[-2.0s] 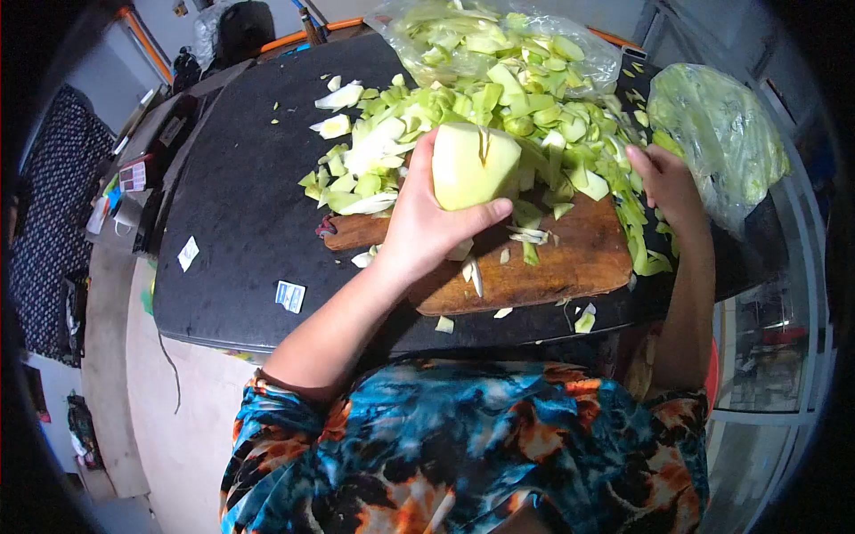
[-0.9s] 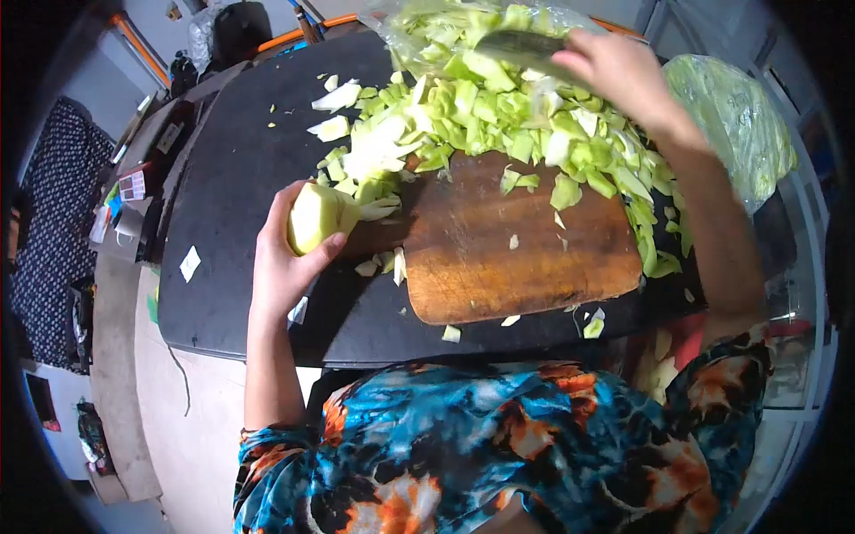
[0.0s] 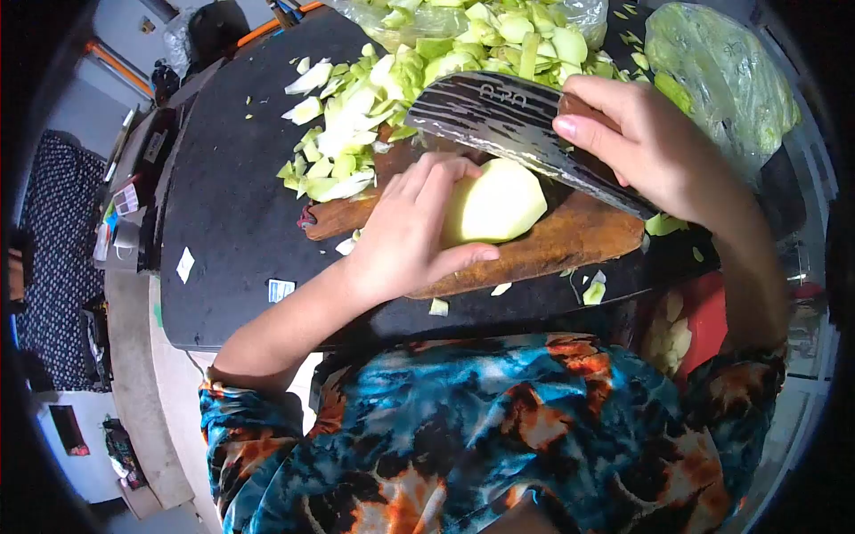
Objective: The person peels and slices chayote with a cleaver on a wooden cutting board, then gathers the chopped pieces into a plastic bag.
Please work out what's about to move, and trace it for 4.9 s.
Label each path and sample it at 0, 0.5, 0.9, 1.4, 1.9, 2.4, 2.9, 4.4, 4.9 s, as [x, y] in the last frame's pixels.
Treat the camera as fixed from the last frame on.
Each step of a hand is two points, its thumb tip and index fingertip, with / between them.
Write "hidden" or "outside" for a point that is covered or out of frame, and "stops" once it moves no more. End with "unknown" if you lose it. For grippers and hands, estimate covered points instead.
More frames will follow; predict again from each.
peeled pale green chayote: [492, 202] [545, 193] [556, 199] [559, 203] [559, 205] [559, 202] [561, 197] [552, 204] [540, 199]
black striped cleaver with wooden handle: [514, 127] [543, 112] [544, 111] [541, 126] [532, 136] [536, 134] [534, 116] [535, 153] [530, 155]
left hand: [488, 251]/[471, 172] [502, 224]/[520, 175] [532, 245]/[556, 202] [539, 239]/[562, 201] [544, 236]/[554, 189] [545, 237]/[579, 198] [549, 236]/[581, 203] [570, 187]/[550, 105] [559, 193]/[534, 114]
right hand: [563, 127]/[575, 127] [591, 113]/[607, 122] [594, 99]/[612, 124] [581, 119]/[598, 117] [552, 123]/[578, 139] [550, 116]/[577, 137] [539, 84]/[570, 103] [536, 222]/[559, 137] [539, 211]/[556, 142]

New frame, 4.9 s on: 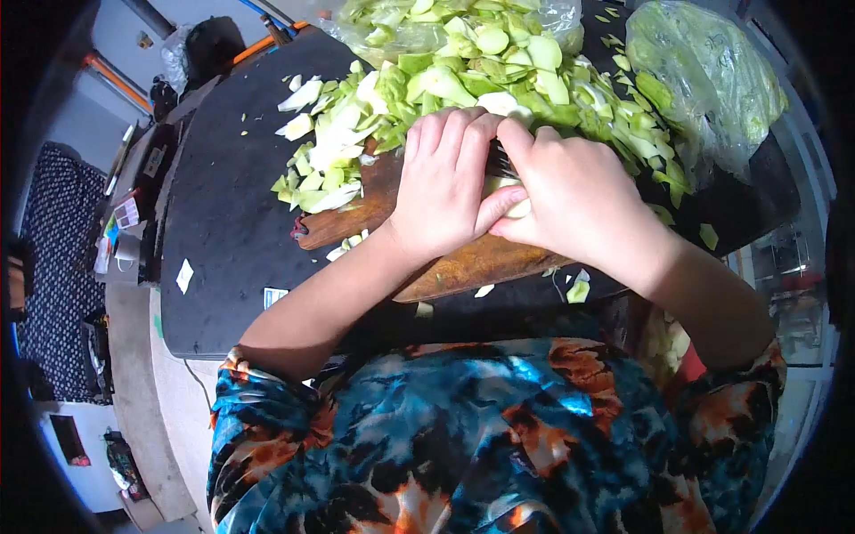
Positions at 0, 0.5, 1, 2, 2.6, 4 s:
peeled pale green chayote: [510, 199] [492, 200] [490, 202] [430, 125] [428, 126] [397, 164]
black striped cleaver with wooden handle: [498, 158] [481, 154] [473, 163] [538, 70] [499, 87] [493, 123]
left hand: [528, 192]/[499, 118] [477, 46]/[455, 13] outside [396, 89]/[445, 99] [433, 109]/[424, 88] [386, 138]/[400, 116]
right hand: [511, 210]/[523, 144] [514, 222]/[525, 156] [509, 246]/[529, 179] [575, 58]/[555, 77] [536, 82]/[522, 97] [556, 128]/[524, 121]

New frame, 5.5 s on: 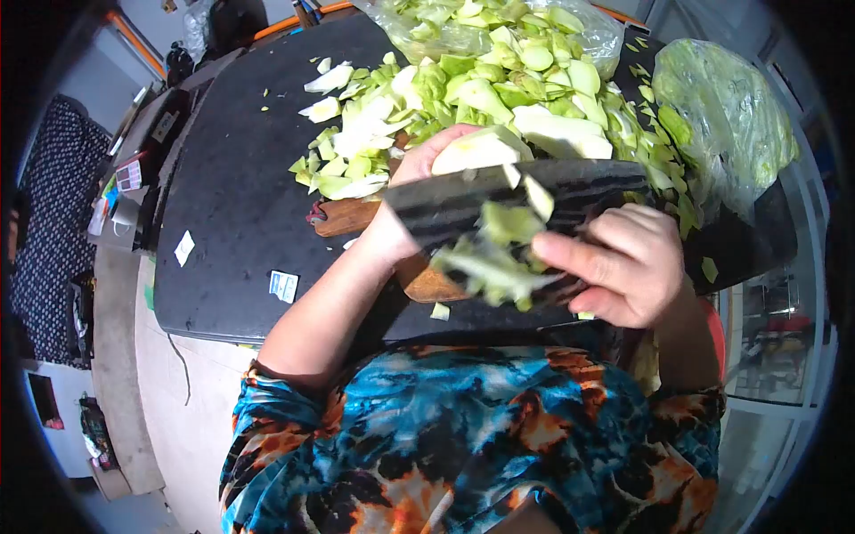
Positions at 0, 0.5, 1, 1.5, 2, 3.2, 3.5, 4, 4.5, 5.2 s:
peeled pale green chayote: [478, 151] [493, 183] [456, 160] [459, 161] [466, 176] [467, 188] [475, 199] [475, 201] [458, 189] [480, 204]
black striped cleaver with wooden handle: [514, 220] [603, 93] [550, 127] [543, 134] [549, 151] [537, 166] [551, 173] [550, 176] [528, 158] [545, 177]
left hand: [491, 185]/[494, 134] [521, 207]/[506, 149] [442, 118]/[459, 116] [454, 130]/[453, 108] [476, 145]/[468, 123] [480, 151]/[481, 140] [484, 158]/[493, 157] [488, 159]/[492, 157] [464, 150]/[473, 147] [494, 166]/[499, 163]
right hand: [566, 309]/[538, 245] [625, 131]/[621, 99] [609, 128]/[577, 122] [608, 134]/[575, 122] [614, 131]/[594, 142] [586, 148]/[575, 160] [612, 149]/[596, 171] [602, 165]/[583, 186] [576, 160]/[554, 173] [593, 165]/[568, 184]

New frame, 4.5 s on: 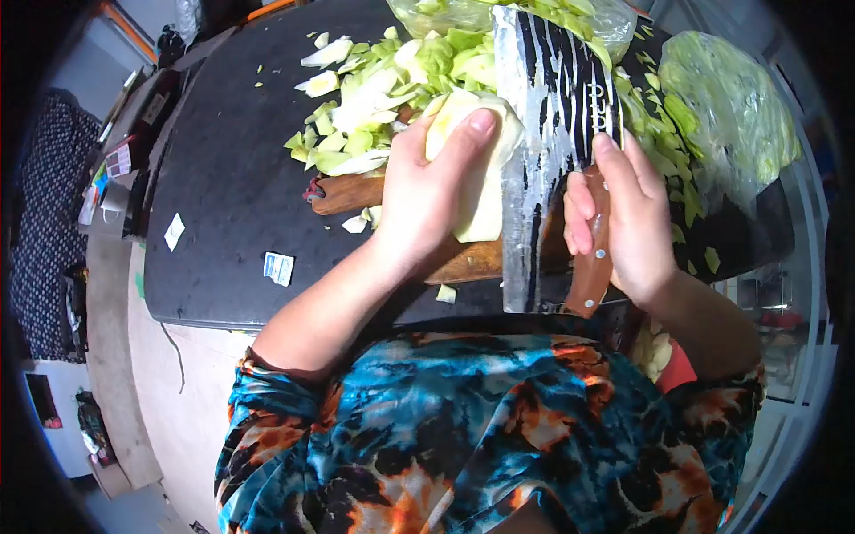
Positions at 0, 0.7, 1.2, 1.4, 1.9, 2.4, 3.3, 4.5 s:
peeled pale green chayote: [474, 163] [499, 180] [484, 170] [473, 167] [467, 151] [481, 167] [451, 149] [444, 135]
black striped cleaver with wooden handle: [550, 133] [569, 154] [552, 140] [546, 133] [534, 119] [547, 142] [526, 123] [529, 123]
left hand: [485, 120]/[490, 119] [518, 139]/[517, 138] [492, 124]/[498, 123] [481, 125]/[494, 127] [482, 106]/[481, 113] [501, 126]/[496, 128] [449, 108]/[459, 107] [442, 103]/[459, 108]
right hand: [601, 138]/[577, 151] [619, 145]/[591, 163] [598, 147]/[575, 162] [594, 144]/[568, 157] [585, 126]/[565, 141] [589, 146]/[567, 161] [567, 144]/[548, 160] [573, 152]/[549, 163]

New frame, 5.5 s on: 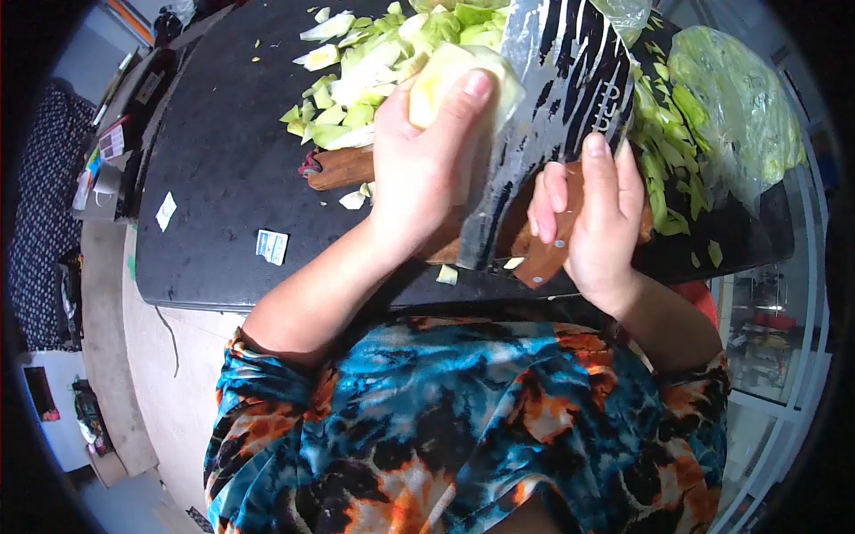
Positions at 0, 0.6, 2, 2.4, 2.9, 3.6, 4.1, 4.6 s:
peeled pale green chayote: [462, 107] [514, 121] [626, 75] [640, 87] [640, 95] [621, 101] [622, 100] [613, 101]
black striped cleaver with wooden handle: [554, 100] [602, 94] outside outside [570, 15] [566, 45] [574, 46] [564, 50]
left hand: [479, 73]/[483, 76] [566, 126]/[543, 95] outside [469, 17]/[454, 19] [491, 28]/[461, 9] outside/[523, 1] outside/[536, 13] [532, 22]/[520, 30]
right hand: [596, 133]/[575, 148] [672, 127]/[646, 84] [610, 87]/[605, 39] [613, 96]/[613, 31] [607, 116]/[609, 55] [601, 104]/[586, 76] [598, 90]/[589, 63] [595, 73]/[583, 57]

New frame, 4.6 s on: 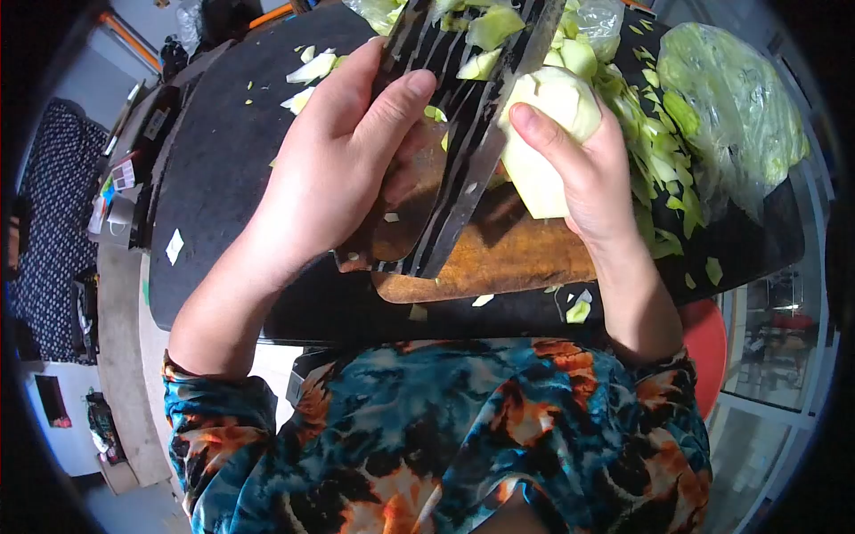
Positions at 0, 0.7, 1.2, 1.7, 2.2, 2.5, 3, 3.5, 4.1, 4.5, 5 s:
peeled pale green chayote: [548, 138] [546, 149] [535, 157] [548, 156] [543, 155] [550, 155] [553, 157] [555, 161] [574, 143] [582, 129] [592, 128]
black striped cleaver with wooden handle: [474, 96] [474, 112] [459, 119] [466, 119] [455, 130] [467, 132] [480, 122] [483, 121] [504, 107] [493, 99] [480, 88]
left hand: [428, 78]/[431, 82] [438, 107]/[428, 120] [430, 119]/[428, 123] [442, 122]/[445, 123] [426, 133]/[431, 135] [432, 129]/[436, 130] [450, 116]/[447, 128] [459, 119]/[459, 128] [475, 96]/[473, 117] [442, 90]/[451, 93] [372, 139]/[375, 101]
right hand: [519, 112]/[514, 92] [508, 130]/[507, 119] [503, 120]/[496, 114] [536, 114]/[522, 108] [514, 123]/[503, 117] [512, 142]/[513, 136] [525, 116]/[512, 111] [546, 112]/[525, 108] [585, 91]/[544, 81] [565, 108]/[549, 81] [540, 184]/[554, 97]

